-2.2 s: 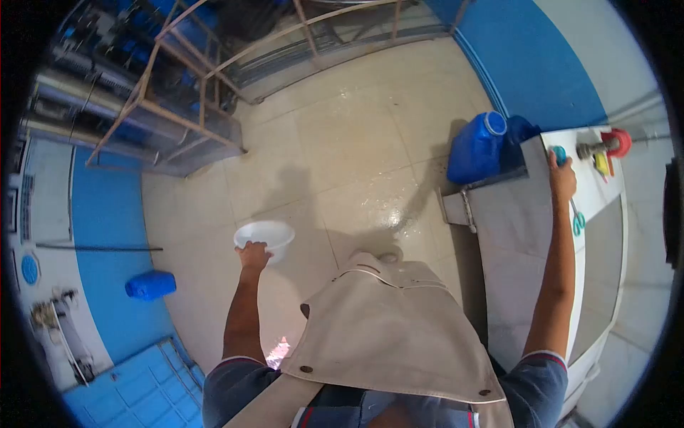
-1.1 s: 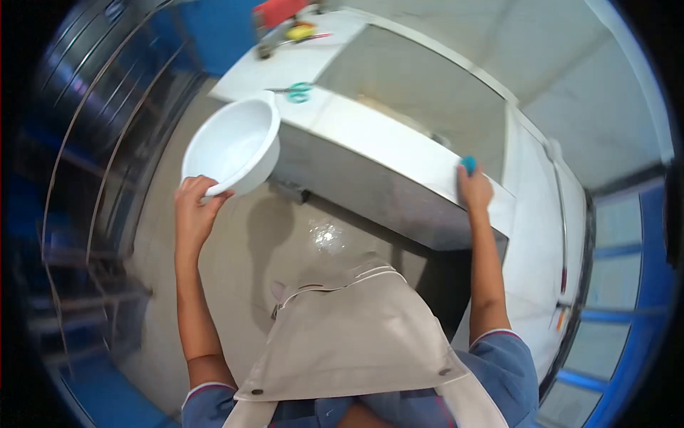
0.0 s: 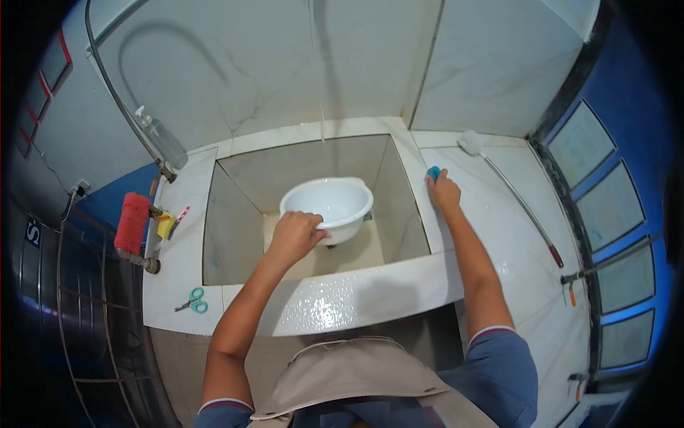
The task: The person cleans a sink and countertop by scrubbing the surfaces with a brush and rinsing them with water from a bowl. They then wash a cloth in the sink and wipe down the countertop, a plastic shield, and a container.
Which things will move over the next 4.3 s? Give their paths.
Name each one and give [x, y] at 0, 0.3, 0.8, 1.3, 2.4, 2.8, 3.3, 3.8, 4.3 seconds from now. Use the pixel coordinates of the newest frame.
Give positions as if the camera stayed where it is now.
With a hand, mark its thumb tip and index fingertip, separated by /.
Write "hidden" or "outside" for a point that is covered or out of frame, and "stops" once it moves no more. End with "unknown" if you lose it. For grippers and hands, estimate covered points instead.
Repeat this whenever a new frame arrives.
white plastic bowl: [327, 209] [325, 198] [326, 170] [324, 174] [331, 150] [307, 140] [337, 107] [333, 108] [322, 53]
small blue scrub brush: [434, 173] [438, 147] stops
long-handled white brush with red grip: [516, 195] [516, 195] [516, 195] [516, 195] [516, 195] [516, 195] [516, 195] [521, 214] [447, 109]
left hand: [329, 235]/[318, 228] [324, 193]/[318, 186] [325, 142]/[328, 145] [328, 147]/[324, 149] [325, 176]/[328, 172] [299, 174]/[302, 169] [324, 126]/[322, 118] [319, 131]/[320, 122] [308, 54]/[315, 37]
right hand: [430, 178]/[445, 178] [340, 134]/[342, 138] [317, 127]/[315, 131] [313, 128]/[307, 132] [321, 120]/[321, 127] [331, 184]/[326, 166] [403, 122]/[403, 95] [524, 226]/[531, 215] [464, 125]/[458, 103]

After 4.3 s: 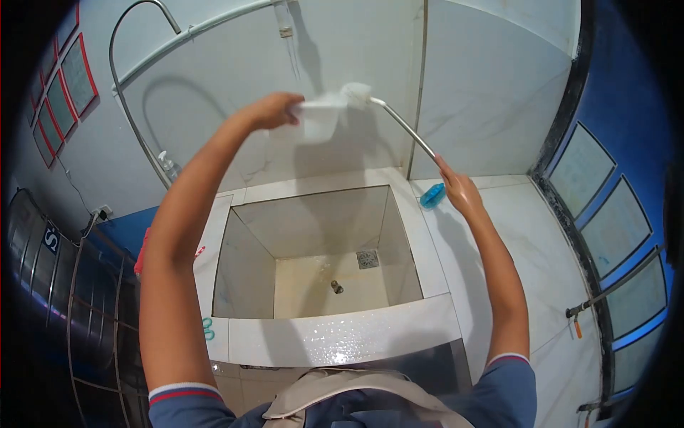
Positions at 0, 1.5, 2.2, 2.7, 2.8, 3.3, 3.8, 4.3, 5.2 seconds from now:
white plastic bowl: [310, 120] [193, 140] [188, 253] [192, 253] [216, 244] [320, 187] [318, 171] [326, 156] [320, 184]
long-handled white brush with red grip: [435, 158] [370, 165] [251, 150] [402, 198] [429, 207] [421, 194] [446, 193] [395, 216] [418, 216]
left hand: [298, 122]/[304, 106] [183, 152]/[182, 134] [188, 270]/[182, 259] [192, 276]/[190, 267] [216, 268]/[214, 259] [320, 210]/[320, 202] [313, 191]/[314, 184] [317, 179]/[318, 166] [309, 191]/[315, 172]
right hand: [446, 174]/[439, 154] [385, 188]/[365, 164] [260, 163]/[243, 146] [410, 206]/[398, 188] [431, 210]/[418, 191] [429, 196]/[412, 177] [449, 202]/[439, 183] [398, 214]/[387, 215] [423, 217]/[427, 208]

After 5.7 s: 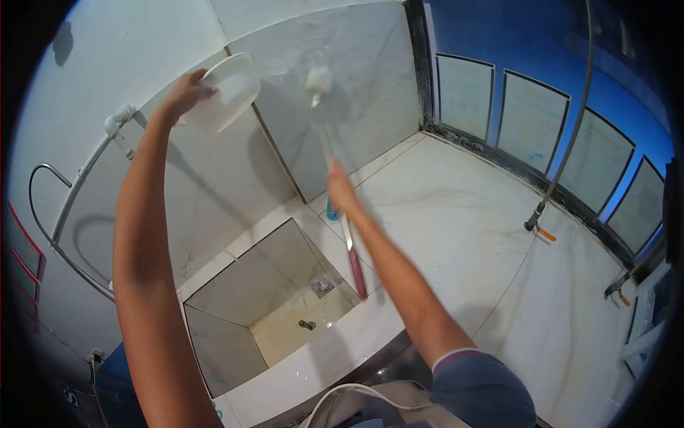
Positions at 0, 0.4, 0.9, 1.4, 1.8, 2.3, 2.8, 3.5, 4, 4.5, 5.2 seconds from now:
white plastic bowl: [222, 94] [198, 205] [204, 223] [200, 210] [198, 211] [194, 212] [185, 209] [239, 237] [307, 39] [233, 158] [215, 221]
long-handled white brush with red grip: [336, 180] [316, 159] [330, 128] [343, 120] [303, 128] [302, 161] [315, 191] [379, 127] [374, 168] [365, 158] [376, 149]
left hand: [219, 93]/[216, 82] [188, 225]/[180, 211] [204, 239]/[198, 225] [200, 229]/[196, 218] [198, 228]/[193, 217] [196, 228]/[190, 216] [185, 227]/[180, 214] [224, 237]/[222, 222] [311, 33]/[307, 26] [220, 173]/[214, 162] [207, 241]/[203, 226]
right hand: [332, 169]/[337, 151] [314, 154]/[315, 138] [325, 122]/[332, 111] [336, 115]/[341, 106] [296, 122]/[302, 105] [299, 166]/[299, 145] [315, 195]/[313, 173] [376, 116]/[379, 107] [374, 148]/[379, 132] [361, 151]/[365, 137] [369, 138]/[370, 135]

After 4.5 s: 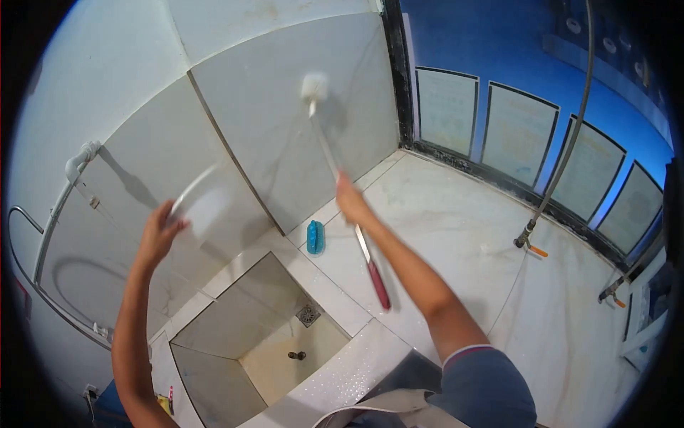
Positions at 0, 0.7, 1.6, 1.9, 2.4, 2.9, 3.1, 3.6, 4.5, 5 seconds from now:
white plastic bowl: [200, 203] [190, 268] [189, 265] [200, 274] [300, 183] [209, 172] [186, 245] [184, 254] [371, 157] [239, 231]
long-handled white brush with red grip: [344, 190] [356, 182] [399, 165] [390, 207] [391, 197] [362, 173] [345, 193] [388, 204] [512, 194] [472, 238]
left hand: [187, 222]/[180, 209] [184, 290]/[178, 274] [180, 290]/[172, 275] [191, 296]/[185, 281] [292, 179]/[296, 158] [194, 192]/[187, 176] [173, 263]/[166, 247] [182, 275]/[177, 262] [381, 191]/[388, 193] [237, 261]/[241, 252]
right hand: [340, 184]/[344, 167] [348, 170]/[349, 165] [390, 145]/[387, 153] [383, 192]/[379, 204] [384, 186]/[386, 191] [353, 150]/[349, 151] [338, 181]/[338, 171] [383, 196]/[382, 184] [497, 194]/[497, 193] [457, 236]/[445, 228]

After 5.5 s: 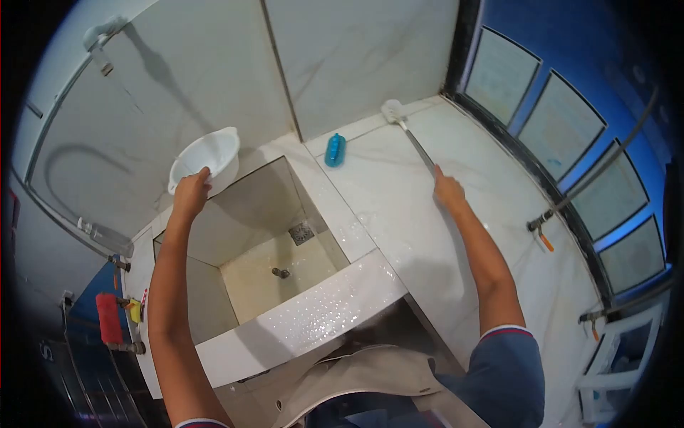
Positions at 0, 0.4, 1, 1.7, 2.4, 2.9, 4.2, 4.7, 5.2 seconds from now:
white plastic bowl: [206, 162] [206, 177] [204, 173] [182, 169] [191, 162] [190, 188] [78, 278] [82, 284] [185, 225]
small blue scrub brush: [335, 150] [337, 143] [484, 193] stops
long-handled white brush with red grip: [442, 180] [429, 191] [429, 191] [320, 238] [343, 179] [362, 154] [160, 266] [185, 266] [429, 231]
left hand: [207, 185]/[205, 176] [208, 197]/[206, 187] [205, 193]/[202, 185] [184, 189]/[183, 179] [184, 164]/[195, 147] [195, 189]/[195, 173] [74, 291]/[73, 279] [81, 299]/[78, 288] [189, 249]/[186, 237]
right hand: [439, 180]/[439, 170] [327, 147]/[329, 142] [462, 195]/[468, 180] [315, 235]/[313, 230] [346, 185]/[334, 169] [354, 156]/[339, 145] [161, 270]/[155, 265] [180, 269]/[176, 261] [424, 230]/[421, 214]

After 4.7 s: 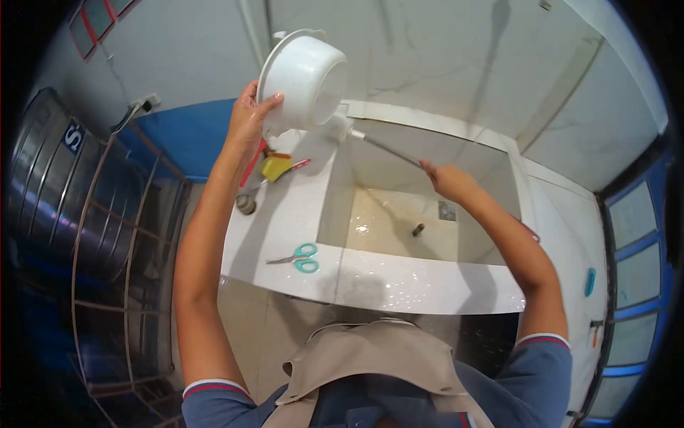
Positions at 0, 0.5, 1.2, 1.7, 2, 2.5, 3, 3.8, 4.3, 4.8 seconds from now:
white plastic bowl: [302, 81] [482, 148] [500, 131] [497, 124] [491, 131] [501, 135] [499, 136] [477, 255] [349, 318] [155, 307]
long-handled white brush with red grip: [440, 174] [582, 278] [586, 305] [556, 413] [574, 416] [586, 409] outside [503, 400] [464, 422] outside
left hand: [284, 93]/[277, 79] [467, 167]/[478, 158] [485, 141]/[497, 137] [482, 131]/[498, 127] [475, 136]/[491, 131] [489, 139]/[501, 135] [484, 147]/[498, 143] [446, 265]/[457, 274] [319, 331]/[334, 335] [152, 317]/[162, 319]
right hand: [430, 173]/[423, 162] [581, 275]/[583, 265] [585, 295]/[589, 284] [553, 413]/[558, 405] [577, 408]/[576, 407] [591, 401]/[590, 400] outside/[559, 426] [497, 404]/[505, 389] [458, 426]/[464, 409] outside/[415, 424]

